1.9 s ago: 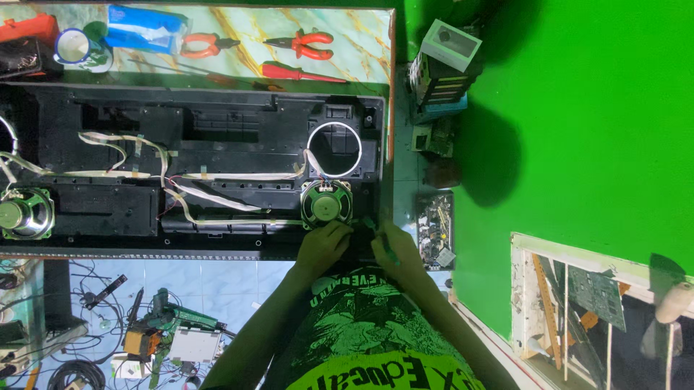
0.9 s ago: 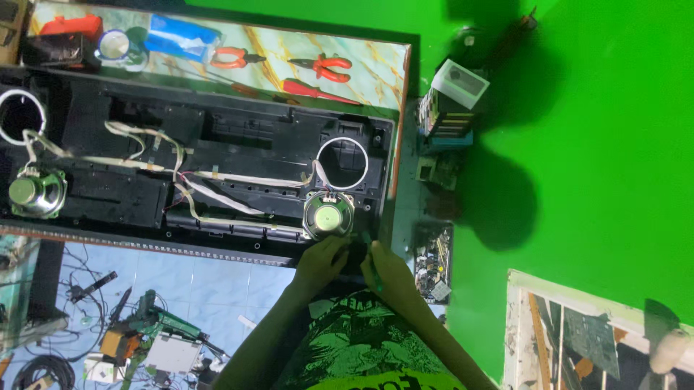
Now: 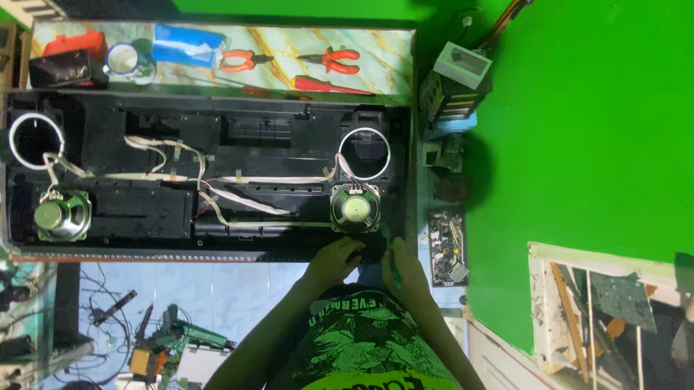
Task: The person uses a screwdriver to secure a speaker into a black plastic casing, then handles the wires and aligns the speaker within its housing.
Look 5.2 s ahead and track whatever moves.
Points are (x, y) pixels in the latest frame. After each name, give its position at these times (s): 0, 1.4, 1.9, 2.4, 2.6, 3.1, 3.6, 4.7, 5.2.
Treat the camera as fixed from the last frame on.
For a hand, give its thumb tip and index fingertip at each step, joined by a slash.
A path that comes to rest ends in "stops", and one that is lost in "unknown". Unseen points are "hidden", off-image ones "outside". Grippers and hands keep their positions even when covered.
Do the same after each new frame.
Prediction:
left hand: (360, 259)/(362, 245) (359, 255)/(359, 242) (360, 253)/(361, 243) (363, 253)/(363, 241) (362, 253)/(363, 242) (363, 248)/(365, 228) (355, 242)/(357, 236) (336, 234)/(337, 223) (336, 235)/(336, 224)
right hand: (385, 252)/(390, 248) (381, 257)/(387, 253) (381, 253)/(390, 247) (382, 251)/(389, 245) (388, 246)/(396, 245) (385, 260)/(388, 253) (386, 251)/(377, 245) (392, 240)/(387, 231) (386, 241)/(385, 230)

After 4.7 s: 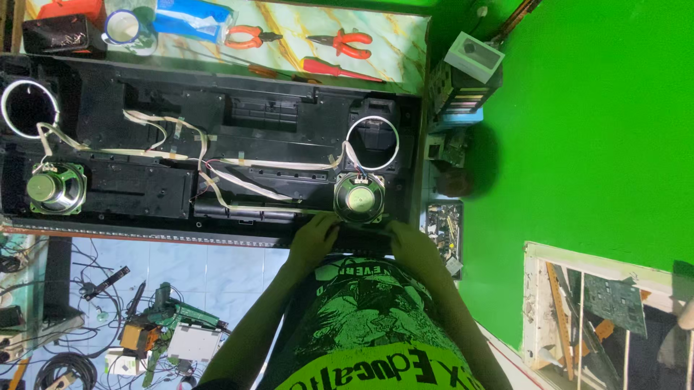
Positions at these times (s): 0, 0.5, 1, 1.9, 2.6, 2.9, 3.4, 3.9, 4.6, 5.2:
square metal-framed speaker: (359, 198) (359, 198) (358, 200) (361, 209) stops
green toothbrush: hidden hidden hidden (382, 220) (373, 186) (365, 192) hidden hidden hidden hidden
left hand: (337, 229)/(338, 218) (337, 230)/(338, 219) (335, 227)/(335, 220) (338, 227)/(337, 208) (338, 207)/(333, 196) (340, 206)/(335, 195) (338, 211)/(335, 199) (338, 211)/(335, 201) (331, 212)/(336, 195) (331, 221)/(340, 205)
right hand: (393, 239)/(388, 230) (388, 240)/(387, 228) (387, 240)/(384, 228) (385, 227)/(387, 225) (385, 194)/(388, 196) (372, 197)/(375, 194) (375, 192)/(378, 188) (373, 200)/(378, 196) (382, 216)/(387, 217) (382, 220)/(384, 223)

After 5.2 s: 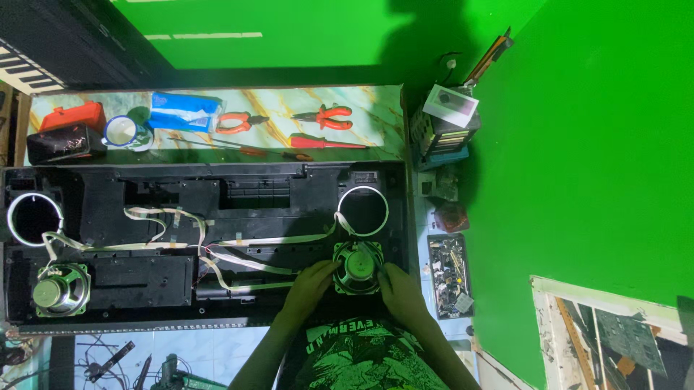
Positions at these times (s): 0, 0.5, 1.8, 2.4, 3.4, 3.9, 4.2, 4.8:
square metal-framed speaker: (358, 268) (361, 261) (362, 217) (360, 210) stops
green toothbrush: hidden (392, 261) (393, 209) (391, 205) (387, 204) (386, 203) (384, 202) (378, 212)
left hand: (331, 280)/(338, 263) (335, 267)/(337, 253) (339, 219)/(335, 210) stops
right hand: (381, 275)/(384, 277) (393, 275)/(384, 264) (387, 223)/(391, 211) (387, 214)/(388, 202) (384, 216)/(388, 202) (384, 217)/(388, 202) (384, 214)/(387, 201) (380, 222)/(385, 199)

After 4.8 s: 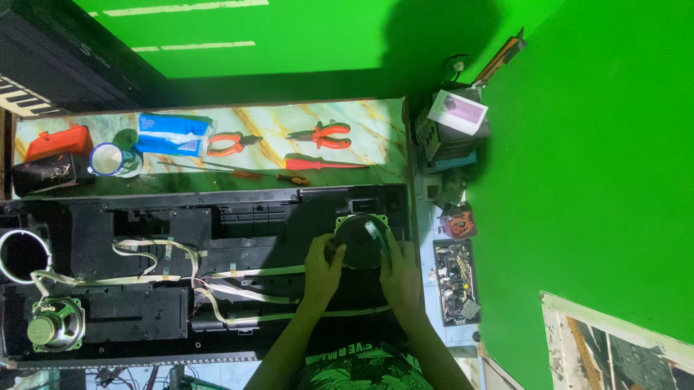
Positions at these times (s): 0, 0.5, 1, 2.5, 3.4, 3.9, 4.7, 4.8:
green toothbrush: (382, 243) (389, 239) (381, 235) (365, 250) (384, 239) (371, 253) (389, 242) (395, 246)
left hand: (343, 246)/(337, 237) (345, 247)/(337, 235) (346, 251)/(336, 234) (336, 257)/(334, 233) stops
right hand: (384, 254)/(389, 229) (386, 252)/(390, 230) (382, 254)/(390, 228) (382, 265)/(376, 252) (395, 254)/(392, 241) (387, 269)/(382, 256) (400, 258)/(396, 244) (406, 262)/(404, 250)

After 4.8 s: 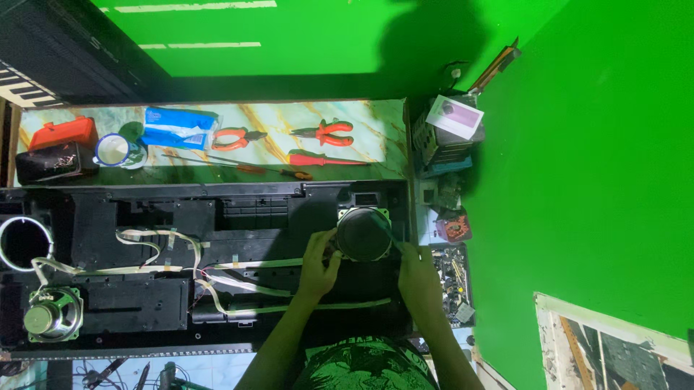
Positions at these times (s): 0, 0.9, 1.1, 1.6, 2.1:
green toothbrush: (395, 241) (394, 256) (400, 251) (398, 253) (393, 258)
right hand: (405, 256)/(404, 245) (409, 278)/(410, 262) (413, 272)/(416, 254) (412, 276)/(413, 262) (405, 280)/(405, 266)

